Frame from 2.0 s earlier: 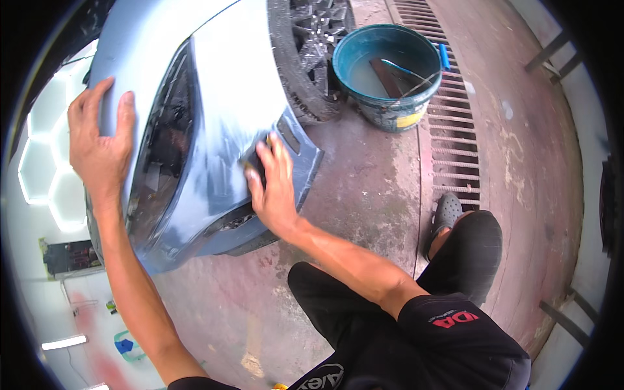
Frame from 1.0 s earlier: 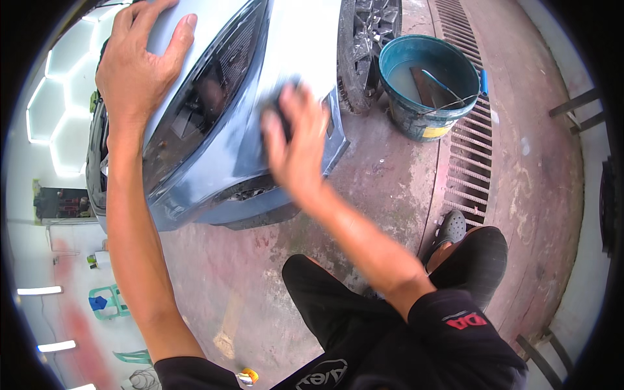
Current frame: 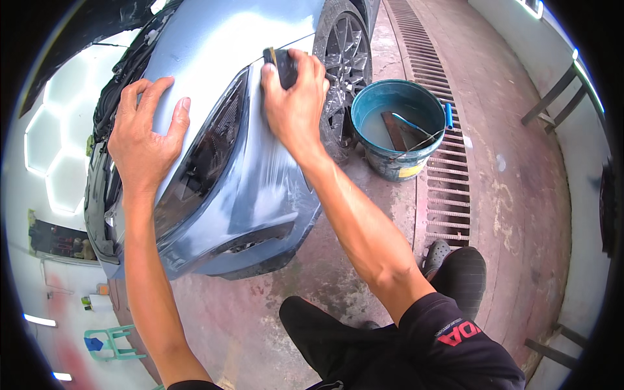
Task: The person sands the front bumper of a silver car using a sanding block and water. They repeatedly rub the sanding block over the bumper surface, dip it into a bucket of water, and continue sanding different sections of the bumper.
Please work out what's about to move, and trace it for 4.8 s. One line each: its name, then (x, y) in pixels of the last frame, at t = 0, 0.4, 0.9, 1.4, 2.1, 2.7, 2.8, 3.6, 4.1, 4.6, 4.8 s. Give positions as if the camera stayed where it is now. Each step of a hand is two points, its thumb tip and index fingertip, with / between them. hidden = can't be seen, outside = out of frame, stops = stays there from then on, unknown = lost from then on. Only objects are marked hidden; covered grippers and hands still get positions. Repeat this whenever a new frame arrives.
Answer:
dark rectangular sanding block: (283, 68) (268, 86) (295, 57) (308, 50) (267, 112) (273, 105) (270, 119) (288, 47) (349, 149) (359, 139) (376, 127)
black sandpaper sheet with yellow backing: (280, 66) (265, 84) (294, 55) (306, 49) (265, 110) (270, 103) (267, 117) (286, 45) (349, 149) (359, 139) (376, 127)
left hand: (181, 103)/(170, 82) (177, 108)/(167, 85) (179, 104)/(169, 81) (180, 104)/(170, 81) (179, 104)/(166, 83) (180, 103)/(169, 82) (177, 104)/(167, 82) (175, 104)/(165, 82) (290, 110)/(279, 62) (334, 186)/(315, 145) (374, 166)/(357, 125)
right hand: (267, 74)/(293, 52) (255, 91)/(278, 71) (282, 59)/(307, 48) (293, 52)/(317, 41) (253, 117)/(275, 93) (257, 113)/(282, 87) (256, 128)/(278, 100) (275, 55)/(299, 37) (343, 155)/(353, 143) (357, 139)/(366, 134) (369, 126)/(387, 126)

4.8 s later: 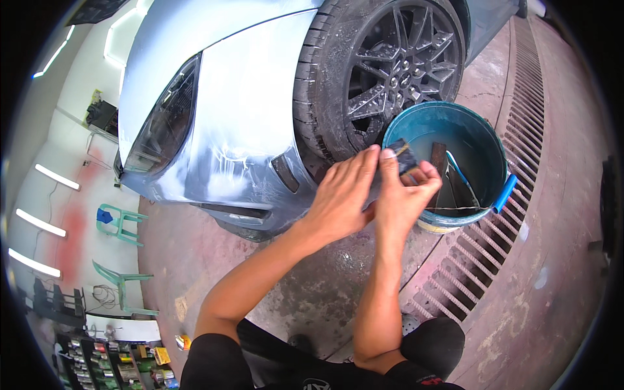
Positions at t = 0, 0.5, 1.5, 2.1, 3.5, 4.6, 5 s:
dark rectangular sanding block: (402, 158) (453, 172) (249, 144) (237, 98) (250, 79) (252, 92) (231, 118)
black sandpaper sheet with yellow backing: (402, 158) (453, 172) (251, 144) (238, 98) (253, 80) (255, 92) (233, 118)
left hand: (374, 203)/(371, 145) (445, 186)/(437, 153) (241, 162)/(264, 134) (234, 115)/(260, 94) (243, 102)/(263, 62) (248, 118)/(244, 67) (236, 138)/(212, 101)
right hand: (388, 153)/(422, 164) (493, 176)/(480, 182) (377, 144)/(398, 144) (380, 143)/(400, 145) stops

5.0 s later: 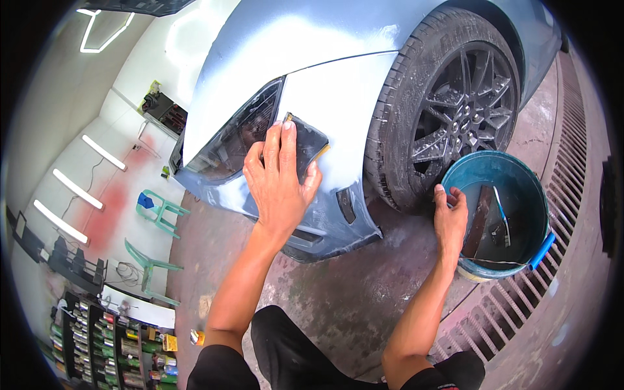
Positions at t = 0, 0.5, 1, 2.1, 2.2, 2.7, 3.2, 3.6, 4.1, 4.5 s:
dark rectangular sanding block: (304, 144) (306, 120) (312, 102) (309, 126) (304, 116) (378, 190) (458, 241) (457, 241) (455, 241) (452, 241)
black sandpaper sheet with yellow backing: (306, 144) (313, 119) (320, 100) (316, 124) (312, 113) (370, 185) (458, 241) (457, 231) (453, 208) (282, 192)
teal bucket with blue handle grip: (493, 214) (495, 215) (496, 214) (498, 218) (493, 214) (492, 217) (476, 232) stops
left hand: (305, 163)/(288, 125) (321, 135)/(288, 96) (328, 117)/(298, 75) (322, 138)/(296, 99) (315, 131)/(289, 93) (369, 190)/(365, 156) (476, 242)/(467, 221) (467, 228)/(469, 222) (433, 218)/(449, 192) (296, 201)/(295, 171)
right hand: (440, 186)/(453, 189) (441, 187)/(455, 191) (441, 186)/(456, 190) (443, 191)/(455, 196) (440, 187)/(454, 192) (433, 216)/(437, 212) (466, 258)/(464, 262) (494, 245)/(489, 251) (453, 231)/(466, 228) (423, 209)/(441, 206)

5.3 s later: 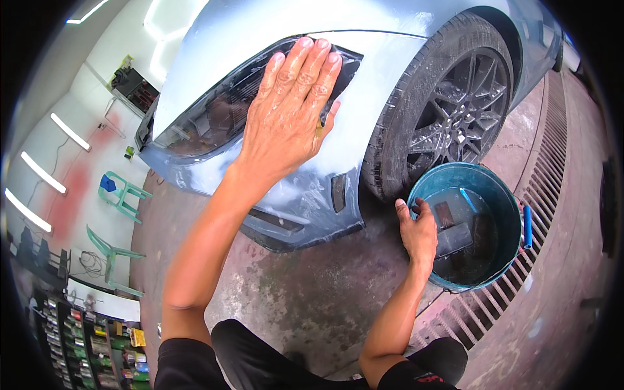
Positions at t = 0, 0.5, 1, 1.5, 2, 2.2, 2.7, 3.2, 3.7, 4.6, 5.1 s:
black sandpaper sheet with yellow backing: (330, 78) (315, 109) (325, 86) (329, 85) (311, 106) (320, 85) (331, 76) (318, 85) (341, 68) (380, 80) (363, 96)
left hand: (324, 113)/(333, 66) (320, 129)/(323, 81) (337, 120)/(340, 68) (340, 120)/(334, 66) (322, 122)/(323, 75) (314, 116)/(321, 64) (313, 118)/(329, 58) (289, 114)/(329, 60) (280, 85)/(357, 49) (375, 104)/(400, 62) (355, 131)/(383, 100)

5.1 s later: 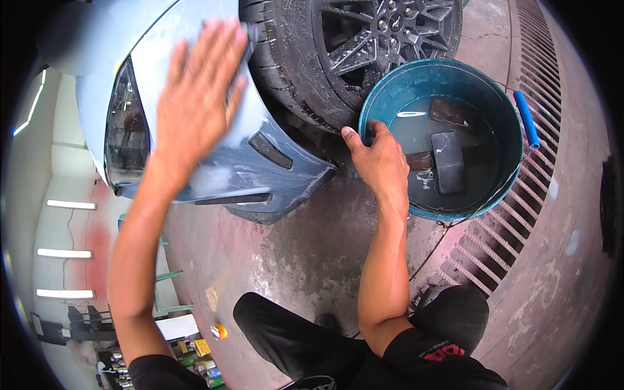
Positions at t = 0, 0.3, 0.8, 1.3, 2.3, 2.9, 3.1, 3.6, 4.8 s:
black sandpaper sheet with yellow backing: (226, 54) (222, 62) (229, 148) (234, 125) (216, 58) (195, 66) (212, 134) (221, 158) (187, 50)
left hand: (241, 89)/(249, 44) (243, 80)/(257, 41) (239, 161)/(254, 132) (247, 117)/(262, 81) (262, 68)/(246, 21) (238, 95)/(209, 51) (243, 130)/(220, 90) (240, 160)/(229, 126) (234, 61)/(204, 19)

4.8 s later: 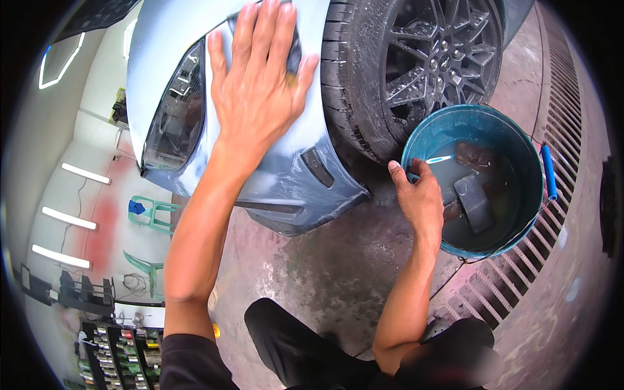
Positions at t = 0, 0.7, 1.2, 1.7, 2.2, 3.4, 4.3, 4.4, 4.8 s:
black sandpaper sheet with yellow backing: (268, 47) (266, 81) (267, 54) (253, 133) (236, 159) (243, 84) (235, 78) (228, 119) (233, 74)
teal bucket with blue handle grip: (472, 180) (478, 181) (479, 179) (484, 177) (480, 179) stops
left hand: (311, 71)/(292, 21) (305, 101)/(274, 54) (305, 93)/(266, 46) (288, 131)/(246, 100) (267, 157)/(225, 134) (266, 104)/(222, 74) (257, 98)/(217, 69) (248, 136)/(214, 105) (261, 89)/(216, 64)
right hand: (396, 162)/(419, 164) (391, 175)/(419, 166) (406, 188)/(418, 169) stops

